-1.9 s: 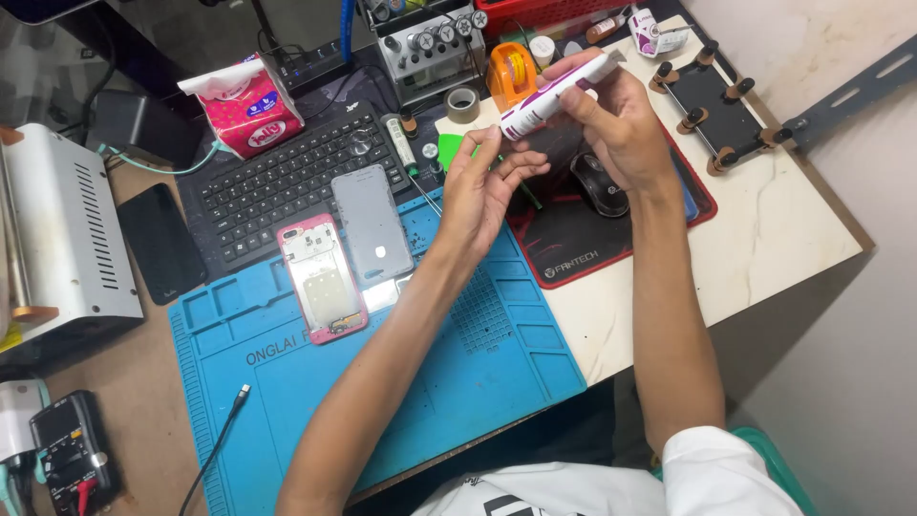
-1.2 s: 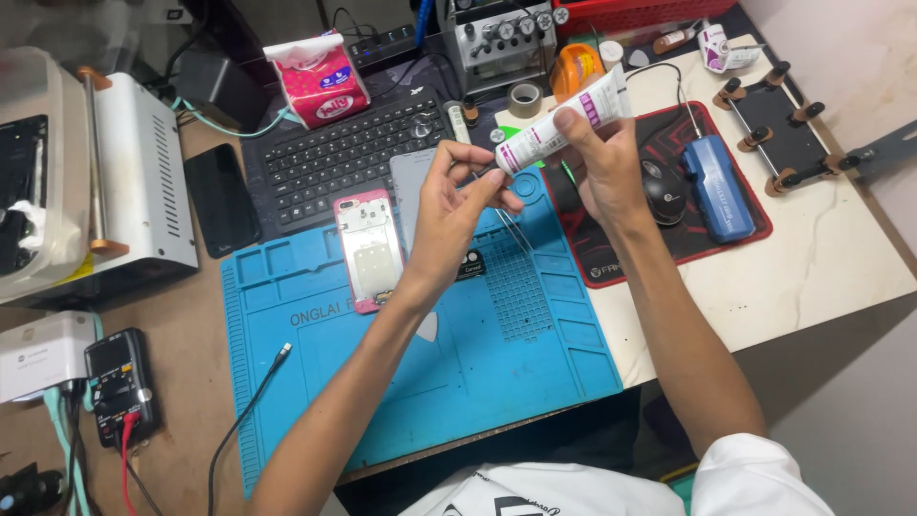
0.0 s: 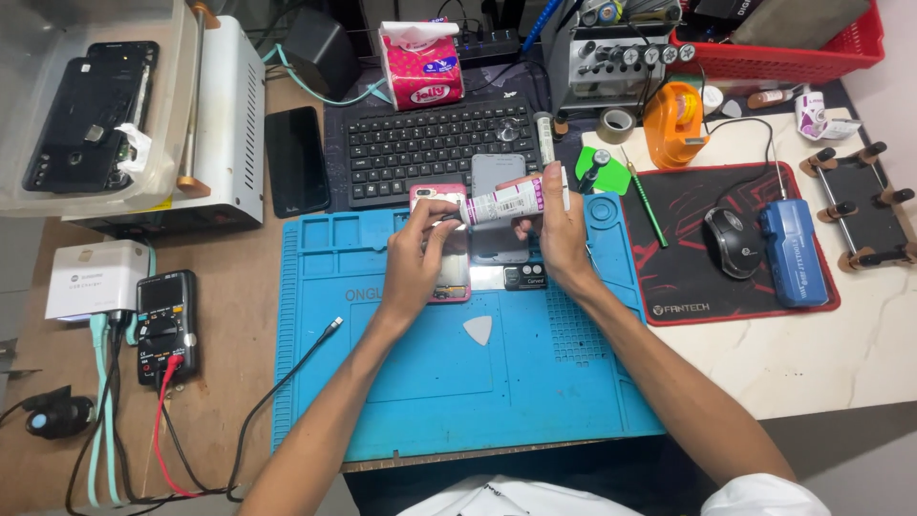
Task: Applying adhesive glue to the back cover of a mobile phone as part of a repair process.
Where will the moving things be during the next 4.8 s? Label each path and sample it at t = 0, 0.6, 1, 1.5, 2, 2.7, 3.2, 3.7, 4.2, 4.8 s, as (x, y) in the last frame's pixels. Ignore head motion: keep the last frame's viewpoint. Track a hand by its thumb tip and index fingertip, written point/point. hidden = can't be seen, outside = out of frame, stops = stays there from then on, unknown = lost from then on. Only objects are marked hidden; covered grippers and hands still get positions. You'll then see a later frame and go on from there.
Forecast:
white and purple glue tube: (512, 201) (512, 203) (513, 200) (511, 200) (519, 196) (525, 192) (502, 201) (466, 253) (621, 258) (749, 250)
blue rotary tool with metal rod: (792, 252) (792, 252) (792, 252) (792, 252) (792, 252) (792, 252) (792, 252) (792, 252) (792, 252) (807, 236)
left hand: (454, 217)/(459, 211) (440, 213)/(449, 252) (446, 222)/(451, 224) (447, 221)/(456, 237) (424, 199)/(435, 253) (390, 204)/(393, 211) (410, 211)/(402, 217) (456, 203)/(470, 220) (659, 246)/(644, 258) (793, 258)/(765, 257)
right hand: (556, 166)/(501, 190) (506, 212)/(494, 213) (507, 203)/(498, 197) (506, 195)/(488, 186) (518, 190)/(500, 186) (536, 181)/(506, 172) (522, 200)/(487, 176) (488, 236)/(474, 208) (703, 228)/(691, 223) (812, 240)/(849, 219)

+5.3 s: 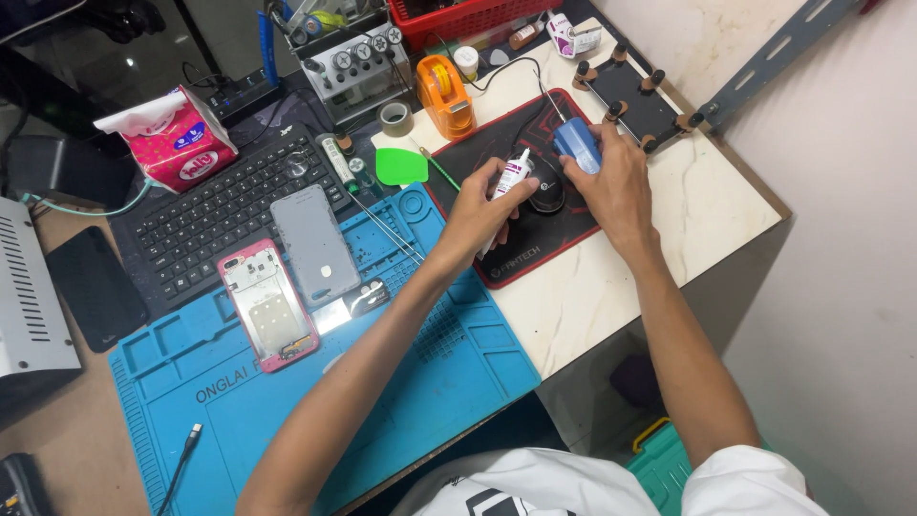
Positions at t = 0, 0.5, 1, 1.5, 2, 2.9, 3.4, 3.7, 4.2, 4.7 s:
white and purple glue tube: (506, 192) (475, 181) (351, 226) (225, 295) (171, 310) (178, 303) (167, 309) (160, 313) (178, 309) (172, 326)
blue rotary tool with metal rod: (585, 152) (569, 175) (466, 219) (366, 258) (343, 271) (354, 294) (353, 291) (351, 289) (352, 284) (358, 274)
left hand: (537, 181)/(525, 184) (506, 172)/(496, 174) (380, 214)/(373, 213) (248, 277)/(249, 275) (185, 287)/(192, 286) (194, 290)/(164, 276) (189, 294)/(166, 275) (182, 296)/(164, 275) (189, 301)/(194, 281) (171, 305)/(179, 279)
right hand: (565, 157)/(592, 130) (564, 141)/(546, 152) (425, 196)/(421, 199) (295, 264)/(305, 257) (265, 289)/(276, 279) (269, 301)/(283, 305) (268, 305)/(287, 297) (265, 306)/(286, 295) (266, 306)/(281, 294) (280, 302)/(297, 279)

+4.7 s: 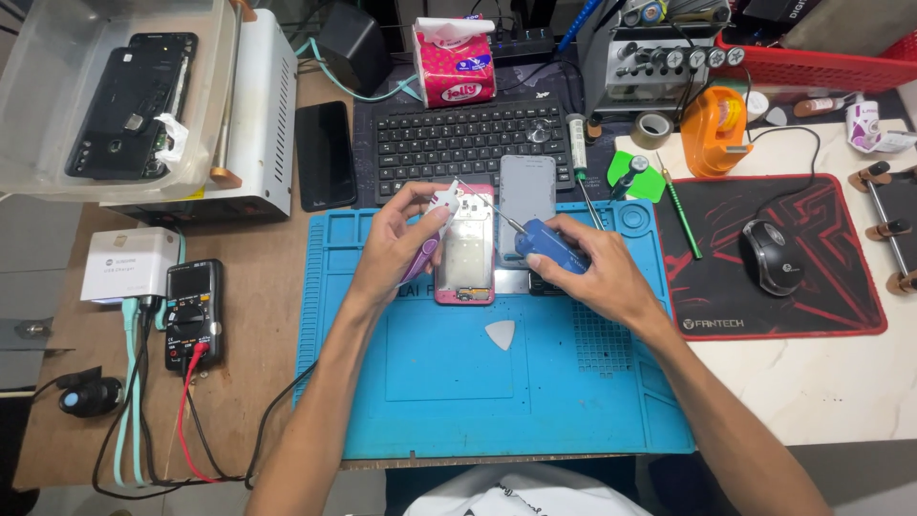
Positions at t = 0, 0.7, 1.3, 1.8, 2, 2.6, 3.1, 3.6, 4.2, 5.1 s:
white and purple glue tube: (431, 229) (431, 238) (433, 236) (432, 236) (434, 237) (431, 236) (435, 217) (427, 219) (428, 219) (473, 235)
blue rotary tool with metal rod: (560, 258) (566, 248) (564, 249) (561, 250) (562, 247) (560, 249) (564, 246) (556, 258) (555, 254) (597, 240)
left hand: (448, 212)/(451, 190) (441, 210)/(459, 197) (444, 210)/(459, 197) (443, 210)/(458, 196) (445, 211)/(460, 196) (442, 211)/(455, 191) (452, 212)/(450, 184) (457, 218)/(444, 186) (459, 217)/(446, 187) (497, 226)/(487, 194)
right hand: (531, 255)/(535, 240) (537, 249)/(543, 234) (537, 251)/(541, 234) (535, 252)/(538, 238) (537, 248)/(542, 234) (534, 251)/(537, 236) (537, 250)/(543, 234) (529, 262)/(533, 246) (529, 257)/(534, 241) (567, 239)/(604, 215)

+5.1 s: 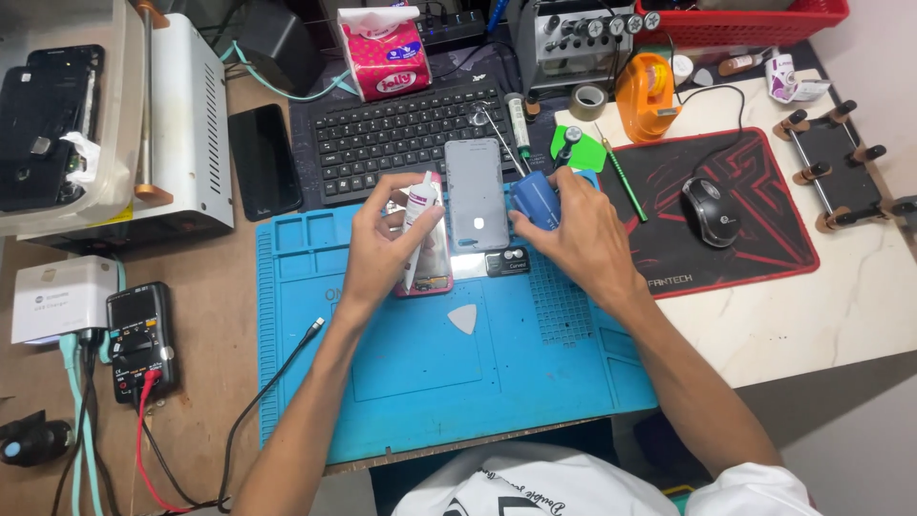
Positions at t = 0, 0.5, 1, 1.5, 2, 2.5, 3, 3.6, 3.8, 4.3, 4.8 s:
white and purple glue tube: (418, 222) (485, 222) (679, 219) (720, 206) (705, 200) (679, 214) (578, 241) (438, 211) (448, 213) (513, 184) (511, 186)
blue rotary tool with metal rod: (546, 215) (574, 222) (736, 230) (793, 213) (772, 205) (772, 217) stops
left hand: (441, 211)/(428, 180) (497, 191)/(503, 177) (715, 189)/(714, 190) (764, 163)/(749, 173) (746, 157)/(733, 161) (718, 166)/(708, 165) (585, 203)/(572, 197) (404, 177)/(411, 192) (406, 174)/(426, 194) (402, 208)/(373, 193) (419, 223)/(373, 179)
right hand: (515, 217)/(549, 190) (547, 204)/(557, 194) (728, 198)/(732, 193) (772, 201)/(817, 189) (755, 201)/(802, 184) (694, 202)/(726, 161) (572, 264)/(583, 191) (443, 251)/(433, 193) (438, 236)/(436, 181) (508, 165)/(483, 156) (518, 166)/(482, 169)

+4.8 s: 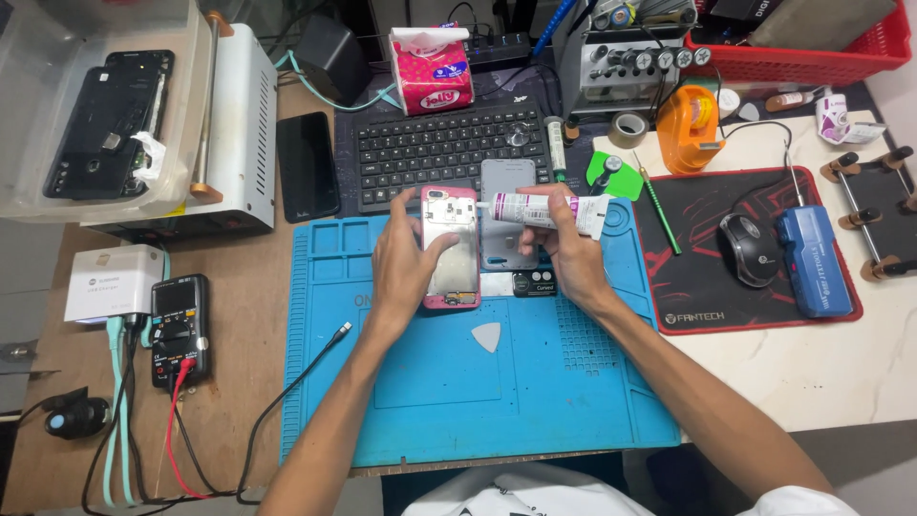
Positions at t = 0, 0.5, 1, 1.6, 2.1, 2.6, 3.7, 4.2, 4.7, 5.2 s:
white and purple glue tube: (547, 211) (559, 223) (580, 223) (570, 238) (567, 237) (565, 238) (562, 243) (567, 240) stops
pink phone housing: (450, 248) (452, 250) (466, 264) (469, 277) stops
left hand: (453, 240)/(411, 193) (454, 230)/(440, 205) (475, 244)/(479, 208) (482, 259)/(499, 224) (483, 260)/(503, 225) (485, 260)/(501, 224) (485, 263)/(506, 228) (485, 261)/(502, 222) (486, 260)/(500, 220) (485, 257)/(497, 216)
right hand: (556, 192)/(519, 191) (580, 199)/(529, 205) (625, 202)/(553, 202) (593, 220)/(549, 204) (584, 221)/(544, 208) stops

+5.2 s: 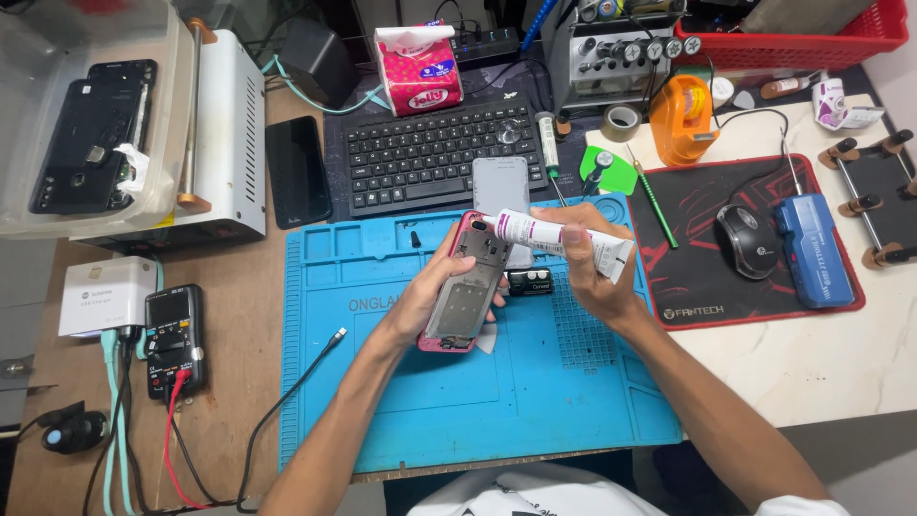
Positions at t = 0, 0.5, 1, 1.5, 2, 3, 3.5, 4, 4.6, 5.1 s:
left hand: (475, 260)/(487, 217) (474, 261)/(482, 216) (472, 261)/(490, 218) (471, 260)/(490, 219) (469, 259)/(484, 216) (461, 257)/(478, 214) (458, 255)/(477, 216) (457, 256)/(473, 214) (455, 255)/(471, 213) (450, 250)/(472, 215)

